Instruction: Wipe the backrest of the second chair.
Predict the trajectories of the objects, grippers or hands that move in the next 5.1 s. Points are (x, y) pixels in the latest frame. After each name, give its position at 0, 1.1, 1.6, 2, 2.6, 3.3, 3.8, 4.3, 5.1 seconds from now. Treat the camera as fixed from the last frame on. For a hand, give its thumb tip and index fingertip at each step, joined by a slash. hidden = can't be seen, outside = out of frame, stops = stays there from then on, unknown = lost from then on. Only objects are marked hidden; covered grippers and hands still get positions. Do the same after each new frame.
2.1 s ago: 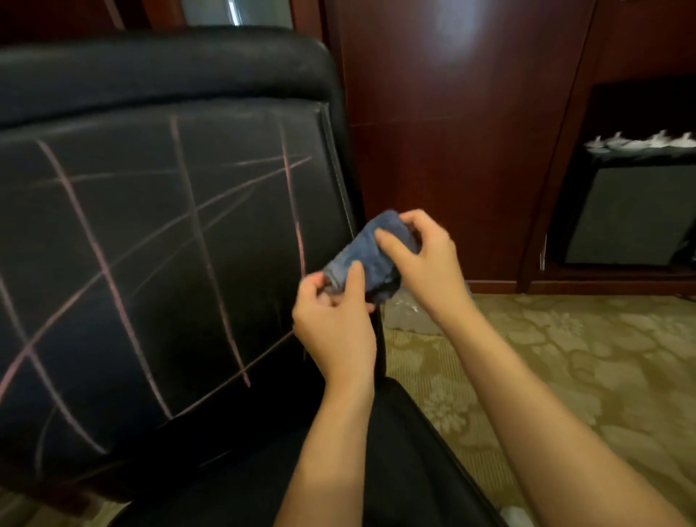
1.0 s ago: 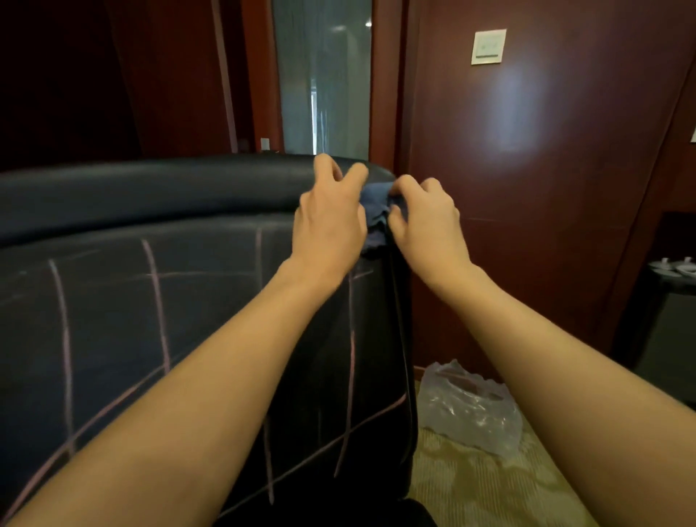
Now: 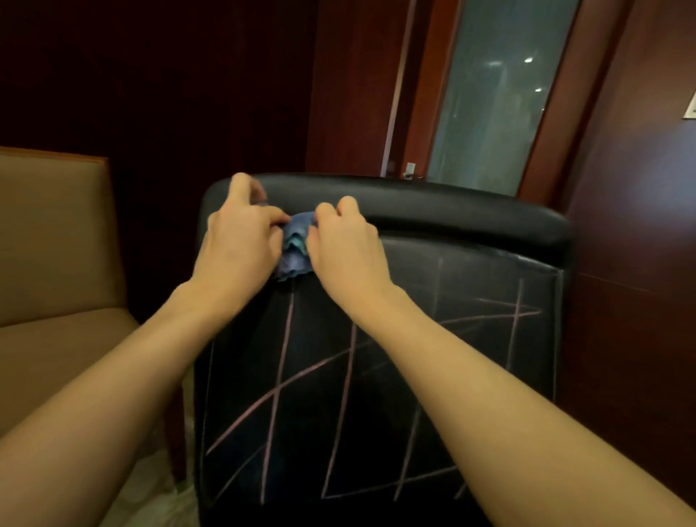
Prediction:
blue cleaning cloth: (296, 243) (574, 279) (600, 373) (598, 287) (586, 463) (570, 479) (607, 317) outside outside
left hand: (273, 223)/(281, 221) (560, 268)/(545, 272) (584, 371)/(570, 366) (588, 263)/(570, 268) (571, 456)/(560, 457) (546, 481)/(551, 477) (604, 295)/(596, 297) outside outside
right hand: (320, 222)/(325, 218) (579, 269)/(584, 269) (603, 366)/(617, 366) (606, 273)/(613, 271) (598, 456)/(600, 454) (580, 475)/(593, 476) (618, 303)/(615, 287) outside/(575, 524) outside

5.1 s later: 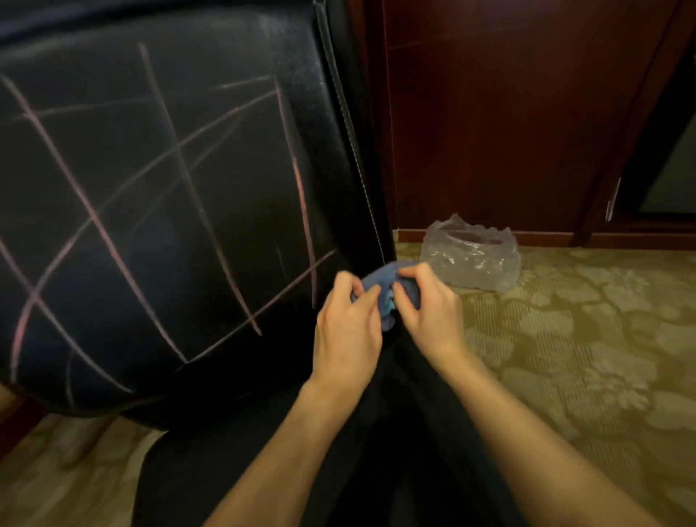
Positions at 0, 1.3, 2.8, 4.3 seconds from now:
blue cleaning cloth: (386, 293) (332, 154) (263, 31) (289, 146)
left hand: (374, 294)/(369, 295) (303, 172)/(293, 148) (233, 26)/(242, 41) (257, 161)/(267, 152)
right hand: (396, 287)/(400, 277) (359, 122)/(356, 97) (280, 13)/outside (296, 120)/(288, 103)

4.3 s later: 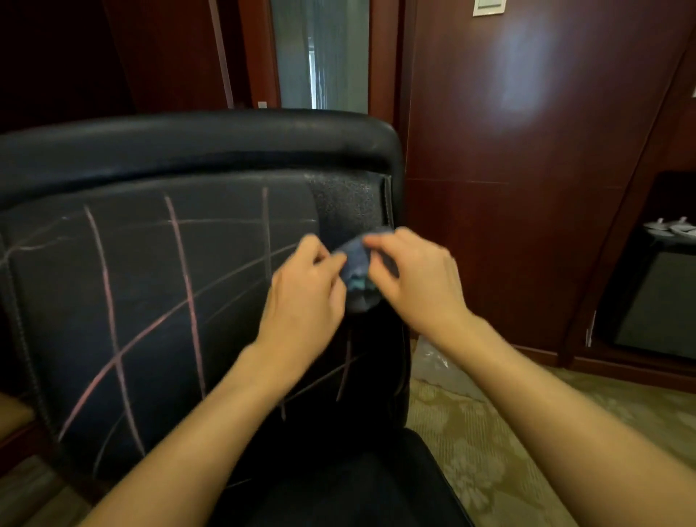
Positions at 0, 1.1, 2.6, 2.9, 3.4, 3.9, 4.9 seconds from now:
blue cleaning cloth: (359, 271) (356, 292) (334, 524) (318, 500) (318, 511) outside outside
left hand: (333, 278)/(339, 271) (333, 299)/(334, 295) (310, 521)/(314, 504) (331, 518)/(313, 473) (311, 447)/(322, 469) (310, 492)/(322, 515) (321, 478)/(333, 483)
right hand: (371, 257)/(362, 241) (369, 279)/(365, 262) (347, 499)/(343, 481) (331, 477)/(329, 464) (325, 512)/(327, 478) (333, 491)/(333, 486) (344, 520)/(333, 487)

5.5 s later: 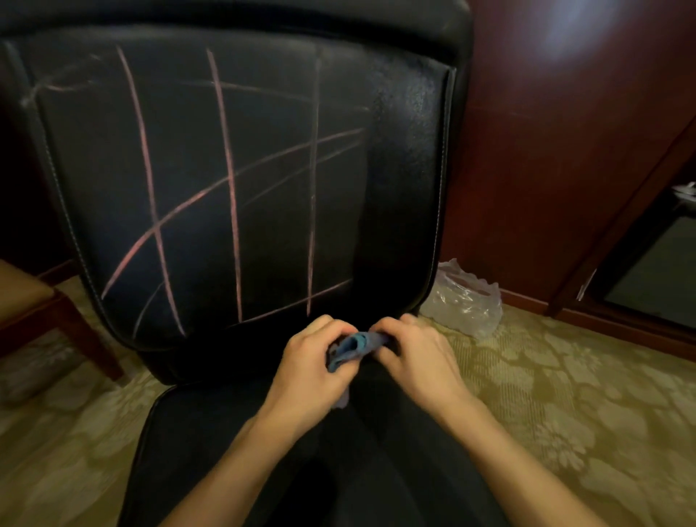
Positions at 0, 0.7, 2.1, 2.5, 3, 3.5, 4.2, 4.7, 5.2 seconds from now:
blue cleaning cloth: (352, 350) (360, 333) (374, 40) (370, 35) (367, 82) (367, 37) (367, 167) (363, 172) (367, 141)
left hand: (361, 357)/(364, 336) (331, 317)/(352, 310) (352, 27)/outside (347, 0)/outside (356, 80)/(348, 72) (346, 10)/outside (353, 151)/(350, 151) (353, 178)/(346, 153) (353, 127)/(348, 122)
right hand: (372, 345)/(365, 328) (384, 323)/(375, 294) (406, 32)/outside (407, 17)/outside (385, 92)/(387, 85) (384, 25)/outside (374, 149)/(383, 140) (366, 191)/(377, 170) (380, 131)/(386, 104)

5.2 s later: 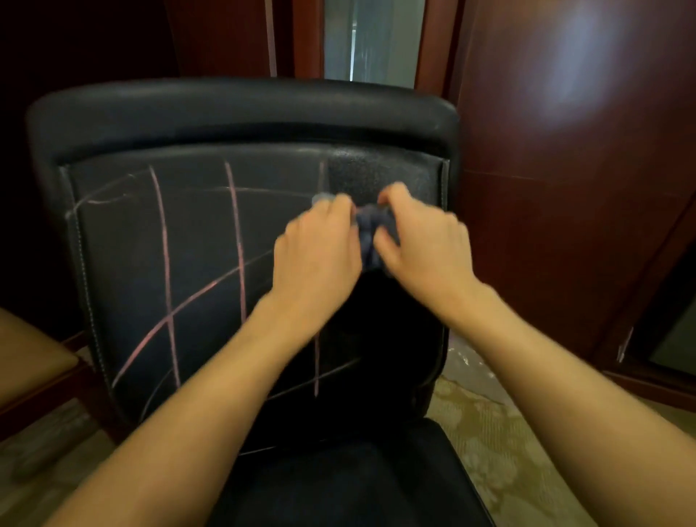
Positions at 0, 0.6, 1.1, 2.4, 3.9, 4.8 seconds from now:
blue cleaning cloth: (368, 233) (363, 326) (368, 269) (339, 434) (303, 167) (309, 225)
left hand: (354, 222)/(349, 217) (356, 331)/(353, 316) (355, 269)/(353, 265) (329, 422)/(329, 421) (282, 154)/(287, 148) (292, 218)/(292, 212)
right hand: (379, 224)/(384, 199) (368, 352)/(377, 330) (372, 272)/(384, 258) (345, 425)/(350, 409) (305, 154)/(315, 140) (314, 216)/(327, 202)

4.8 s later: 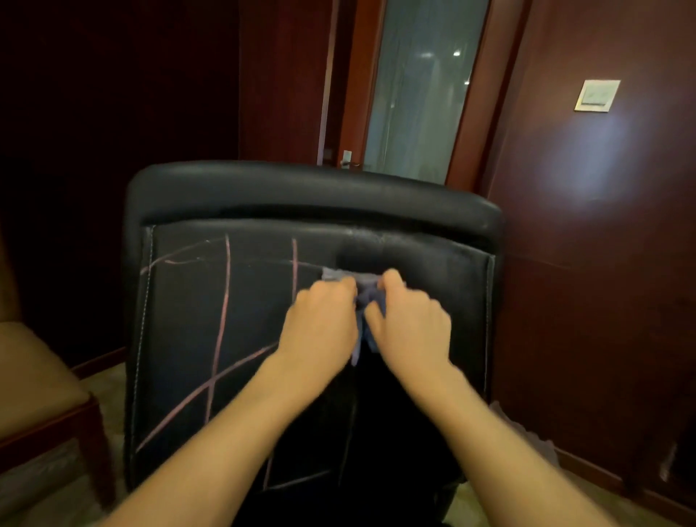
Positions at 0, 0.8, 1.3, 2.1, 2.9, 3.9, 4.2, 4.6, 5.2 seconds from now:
blue cleaning cloth: (363, 304) (358, 332) (364, 298) (352, 354) (342, 405) (340, 235) (329, 294) (321, 279) (309, 364)
left hand: (350, 297)/(348, 290) (347, 301)/(347, 278) (353, 301)/(347, 282) (338, 354)/(337, 345) (329, 402)/(329, 385) (325, 210)/(322, 195) (312, 292)/(313, 280) (306, 263)/(302, 251) (299, 368)/(302, 352)
right hand: (370, 297)/(382, 284) (389, 321)/(386, 294) (373, 304)/(376, 301) (361, 353)/(369, 339) (350, 410)/(366, 392) (355, 208)/(363, 201) (332, 293)/(344, 273) (331, 265)/(341, 250) (310, 366)/(317, 348)

